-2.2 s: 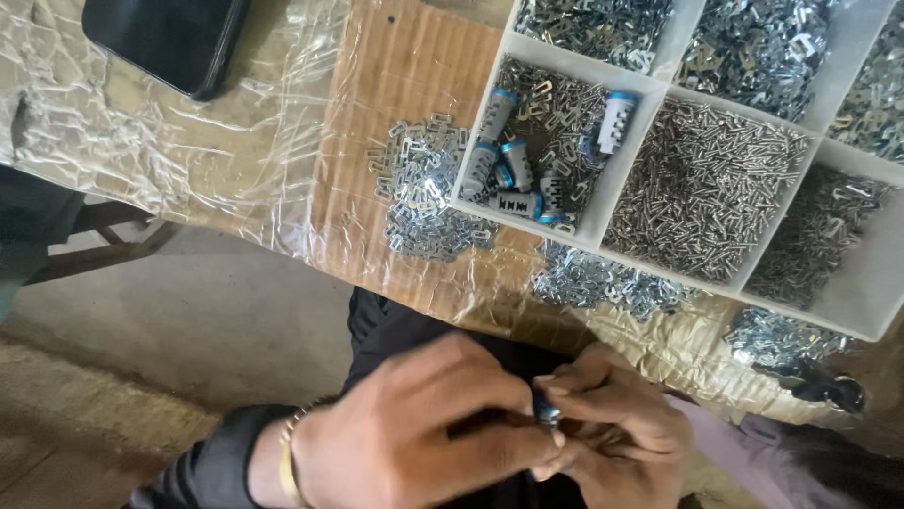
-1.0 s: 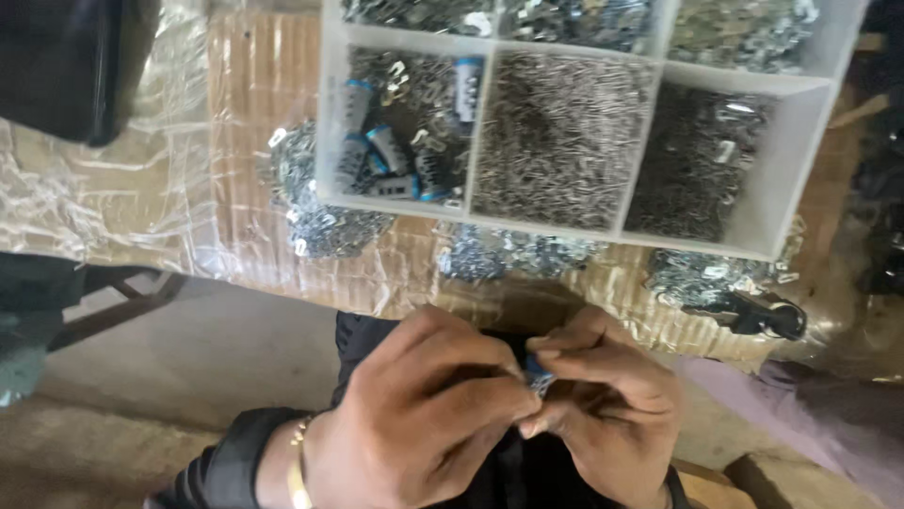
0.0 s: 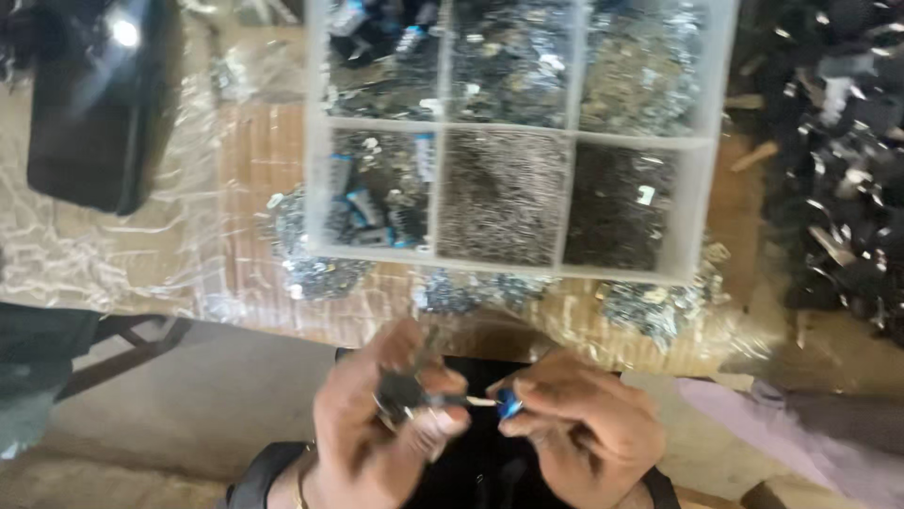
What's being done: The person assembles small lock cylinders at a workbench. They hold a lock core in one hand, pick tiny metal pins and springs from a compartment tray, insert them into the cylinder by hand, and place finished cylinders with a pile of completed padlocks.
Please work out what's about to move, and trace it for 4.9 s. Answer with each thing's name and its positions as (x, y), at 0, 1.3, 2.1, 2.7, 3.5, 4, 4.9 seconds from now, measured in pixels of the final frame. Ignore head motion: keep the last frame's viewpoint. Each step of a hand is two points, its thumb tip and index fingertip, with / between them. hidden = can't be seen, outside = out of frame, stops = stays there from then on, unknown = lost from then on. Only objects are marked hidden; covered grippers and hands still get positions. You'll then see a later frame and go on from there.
grey lock cylinder with blue cap: (366, 208) (540, 189) (593, 173) (577, 202) (584, 175) (577, 199) (584, 193)
left hand: (456, 412)/(439, 383) (471, 252)/(484, 202) (517, 211)/(519, 183) (521, 223)/(524, 195) (520, 204)/(518, 180) (525, 220)/(518, 190) (534, 224)/(522, 199)
right hand: (545, 419)/(544, 401) (568, 209)/(554, 149) (607, 182)/(609, 143) (576, 214)/(593, 167) (575, 200)/(604, 136) (574, 214)/(603, 163) (578, 214)/(611, 159)

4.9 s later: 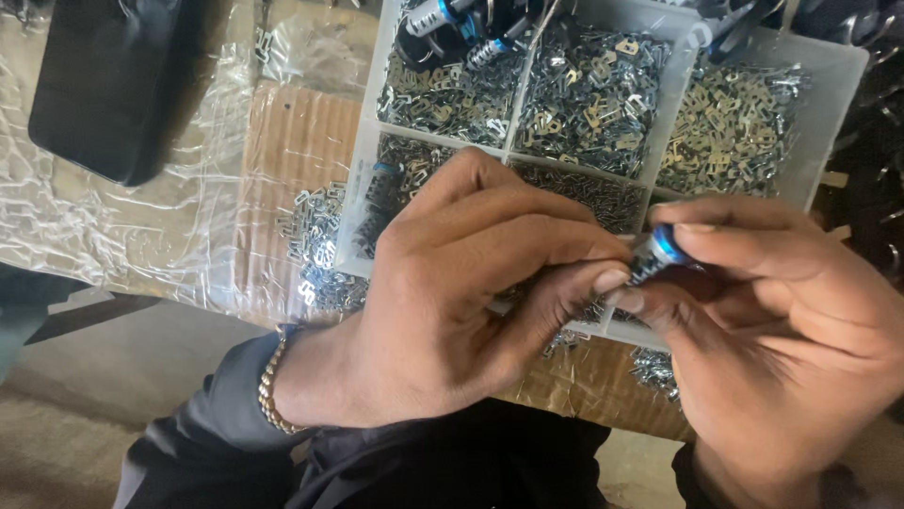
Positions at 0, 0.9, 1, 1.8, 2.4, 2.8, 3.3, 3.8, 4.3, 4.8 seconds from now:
grey lock cylinder with blue cap: (654, 254) (649, 257) (653, 262) (658, 245) (665, 255) (630, 291) (749, 488) (630, 480) outside (806, 465)
left hand: (599, 283)/(591, 254) (600, 270)/(596, 234) (606, 274)/(592, 240) (582, 255)/(566, 232) (585, 296)/(590, 281) (577, 309)/(588, 289) (758, 415)/(784, 383) unknown
right hand: (640, 274)/(693, 224) (638, 274)/(693, 226) (633, 281)/(688, 231) (638, 265)/(698, 208) (658, 281)/(705, 229) (620, 297)/(661, 264) outside/(797, 473) outside/(658, 485) outside (761, 482)/(855, 475)

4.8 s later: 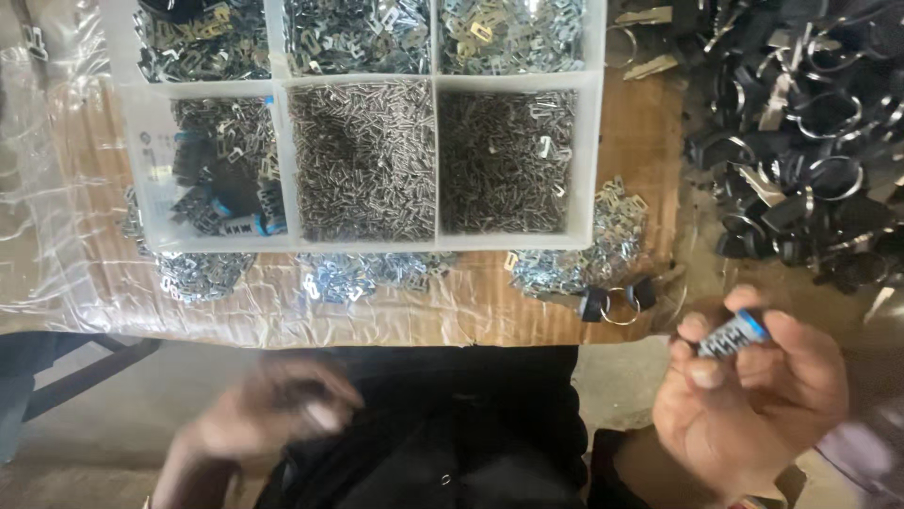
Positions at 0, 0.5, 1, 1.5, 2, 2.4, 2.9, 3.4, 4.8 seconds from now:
grey lock cylinder with blue cap: (732, 335) (570, 400) (538, 404) (530, 420) (457, 384) (471, 379) (465, 398) (463, 389) (432, 416)
left hand: (357, 423)/(359, 404) (344, 388)/(354, 368) (394, 354)/(403, 311) (393, 369)/(401, 335) (386, 421)/(370, 403) (297, 326)/(259, 256) (316, 321)/(260, 256) (310, 350)/(259, 288) (266, 368)/(260, 350)
right hand: (696, 364)/(775, 331) (562, 443)/(597, 397) (538, 444)/(559, 396) (532, 430)/(540, 378) (464, 430)/(471, 385) (486, 384)/(468, 340) (473, 417)/(468, 366) (480, 423)/(475, 379) (437, 449)/(446, 390)

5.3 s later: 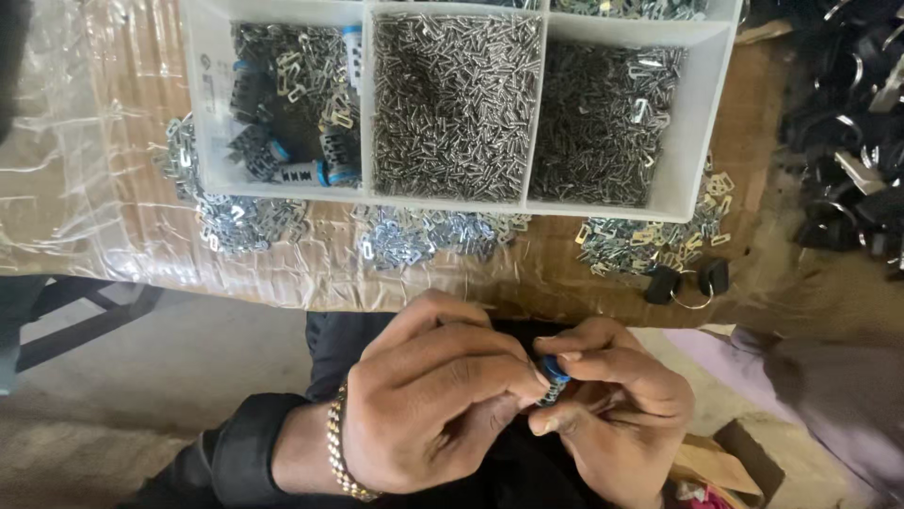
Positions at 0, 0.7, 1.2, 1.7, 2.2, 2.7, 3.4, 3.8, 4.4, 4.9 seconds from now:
grey lock cylinder with blue cap: (551, 380) (516, 401) (609, 389) (606, 395) (658, 411) (599, 400) (471, 379) (513, 374) (516, 370) (534, 379)
left hand: (519, 385)/(524, 377) (498, 418)/(515, 369) (512, 333)/(534, 301) (502, 331)/(527, 290) (560, 323)/(590, 256) (485, 333)/(516, 303) (390, 384)/(395, 335) (315, 324)/(309, 291) (346, 331)/(333, 322) (489, 392)/(492, 387)
right hand: (547, 397)/(566, 351) (525, 427)/(528, 391) (610, 418)/(636, 372) (594, 417)/(626, 374) (641, 437)/(685, 396) (584, 422)/(621, 371) (471, 411)/(483, 367) (509, 406)/(523, 352) (510, 410)/(535, 352) (533, 404)/(550, 352)

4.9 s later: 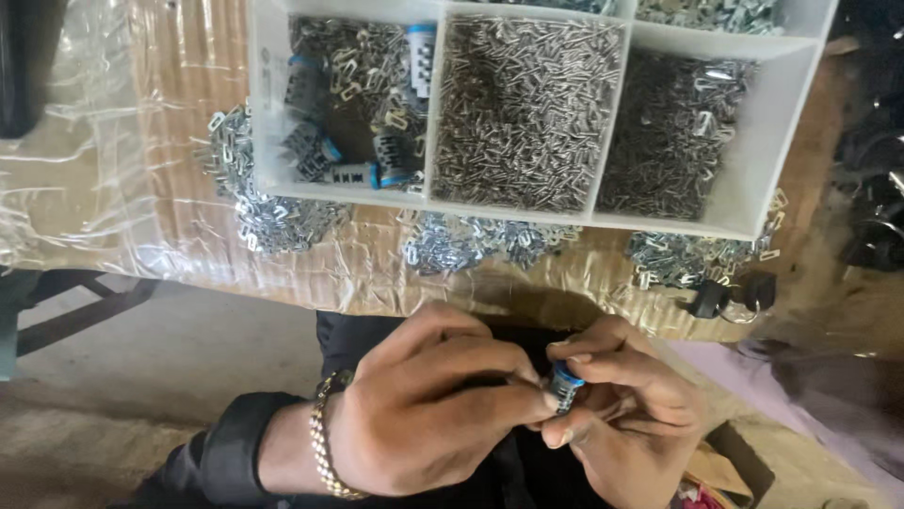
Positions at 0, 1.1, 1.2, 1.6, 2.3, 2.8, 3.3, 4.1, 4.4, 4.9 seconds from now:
grey lock cylinder with blue cap: (564, 387) (578, 391) (577, 392) (547, 381) (775, 397) (485, 387) hidden hidden hidden hidden
grey lock cylinder with blue cap: hidden hidden hidden hidden hidden hidden hidden (637, 84) (616, 109) (536, 120)
black-headed keys on a ring: (733, 298) (733, 298) (733, 298) (733, 298) (759, 294) (392, 372) hidden hidden hidden hidden
left hand: (528, 403)/(538, 400) (466, 333)/(485, 320) (467, 334)/(484, 331) (517, 404)/(515, 396) (726, 352)/(788, 303) (435, 408)/(420, 383) (345, 212)/(308, 123) (504, 131)/(498, 116) (541, 153)/(543, 109) (438, 147)/(443, 118)
right hand: (562, 413)/(579, 361) (556, 413)/(591, 360) (557, 413)/(591, 362) (546, 409)/(575, 360) (770, 423)/(769, 397) (518, 384)/(518, 357) (625, 356)/(686, 270) (678, 81)/(674, 26) (601, 149)/(653, 60) (522, 167)/(541, 79)

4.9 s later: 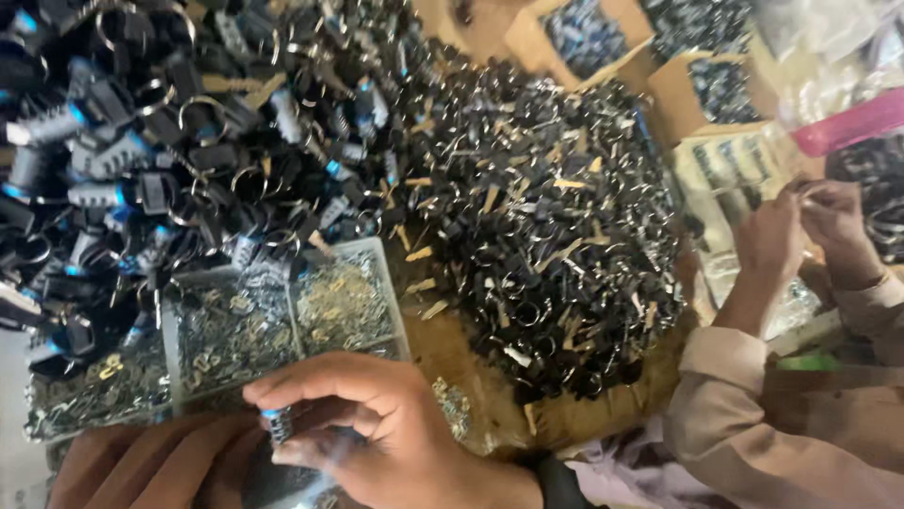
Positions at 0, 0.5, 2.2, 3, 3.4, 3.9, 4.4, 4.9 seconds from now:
grey lock cylinder with blue cap: (277, 424) (266, 429) (372, 262) (343, 329) (319, 371) (319, 385) (311, 395) (324, 384)
left hand: (235, 444)/(232, 420) (233, 434)/(227, 417) (267, 408)/(253, 381) (271, 424)/(249, 405) (275, 422)/(263, 397) (275, 424)/(255, 416) (272, 433)/(243, 419) (283, 430)/(266, 417)
right hand: (281, 454)/(268, 405) (278, 459)/(267, 415) (364, 288)/(335, 261) (346, 353)/(336, 302) (322, 395)/(318, 345) (333, 402)/(324, 365) (327, 400)/(318, 368) (325, 404)/(328, 356)

